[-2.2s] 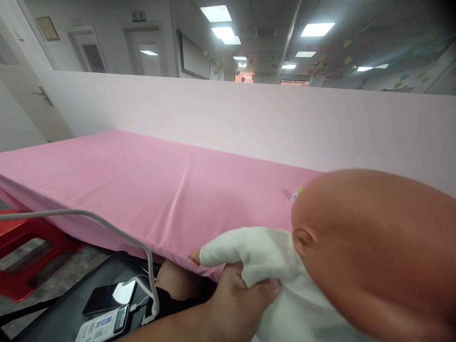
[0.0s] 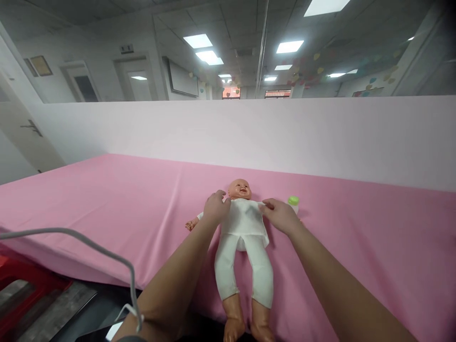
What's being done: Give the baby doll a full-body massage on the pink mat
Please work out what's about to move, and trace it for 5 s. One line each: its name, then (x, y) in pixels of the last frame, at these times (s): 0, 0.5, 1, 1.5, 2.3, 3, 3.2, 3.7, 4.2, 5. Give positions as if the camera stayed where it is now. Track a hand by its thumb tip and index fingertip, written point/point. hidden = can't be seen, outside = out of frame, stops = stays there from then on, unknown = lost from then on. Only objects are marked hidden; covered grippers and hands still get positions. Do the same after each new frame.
baby doll in white outfit: (244, 224) (243, 227) (243, 229) (244, 231) stops
left hand: (228, 199)/(225, 195) (230, 180)/(233, 184) (234, 181)/(234, 184) (240, 183)/(239, 191) (241, 185)/(239, 184) (243, 190)/(237, 184) (244, 189)/(237, 185) (237, 187)/(237, 185) (242, 190)/(239, 185) (243, 188)/(241, 185)
right hand: (260, 206)/(261, 205) (251, 181)/(248, 181) unknown

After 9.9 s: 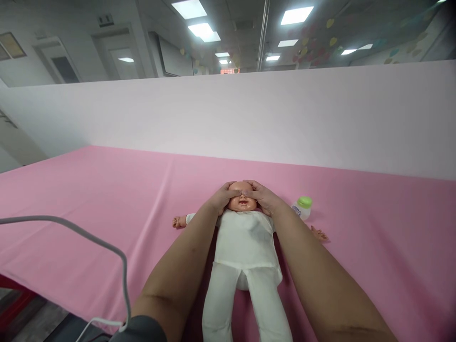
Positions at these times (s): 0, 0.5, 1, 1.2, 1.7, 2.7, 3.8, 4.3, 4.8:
left hand: (243, 191)/(240, 185) (238, 188)/(240, 184) (235, 192)/(238, 184) (236, 191)/(237, 184) (243, 193)/(240, 182) (242, 206)/(235, 182) (247, 207)/(233, 183) (236, 202)/(235, 183) (240, 202)/(234, 182)
right hand: (241, 192)/(242, 183) (248, 188)/(244, 182) (251, 194)/(245, 184) (250, 193)/(245, 184) (246, 195)/(250, 178) (250, 205)/(250, 182) (244, 205)/(249, 181) (252, 199)/(250, 183) (248, 201)/(250, 183)

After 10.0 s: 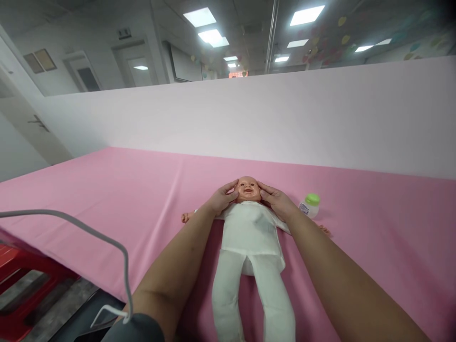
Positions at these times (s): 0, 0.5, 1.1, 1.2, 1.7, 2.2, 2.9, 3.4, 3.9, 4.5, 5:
left hand: (241, 192)/(238, 181) (250, 200)/(236, 180) (247, 198)/(237, 181) (246, 197)/(237, 181) (240, 191)/(239, 181) (211, 186)/(214, 179) (192, 213)/(187, 217) (193, 227)/(189, 220) (195, 208)/(191, 208) (192, 201)/(192, 205) (190, 197)/(193, 200)
right hand: (259, 190)/(254, 182) (249, 199)/(255, 181) (251, 197)/(256, 181) (253, 196)/(255, 181) (259, 189)/(256, 183) (271, 191)/(267, 186) (319, 222)/(322, 225) (319, 221)/(326, 218) unknown

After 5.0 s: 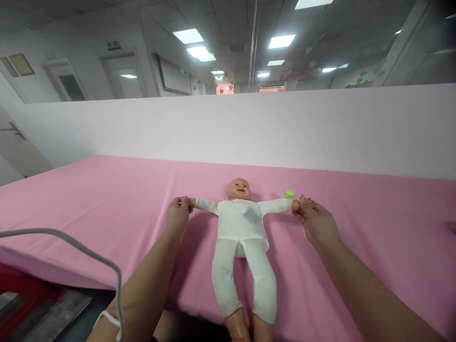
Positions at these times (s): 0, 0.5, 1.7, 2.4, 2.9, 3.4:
left hand: (188, 198)/(190, 201) (236, 221)/(237, 211) (191, 200)/(193, 204) (233, 216)/(234, 206) (234, 218)/(237, 208) (188, 201)/(192, 203)
right hand: (300, 199)/(299, 201) (254, 233)/(242, 224) (297, 207)/(299, 210) (255, 225)/(252, 214) (255, 227)/(247, 216) (294, 202)/(292, 204)

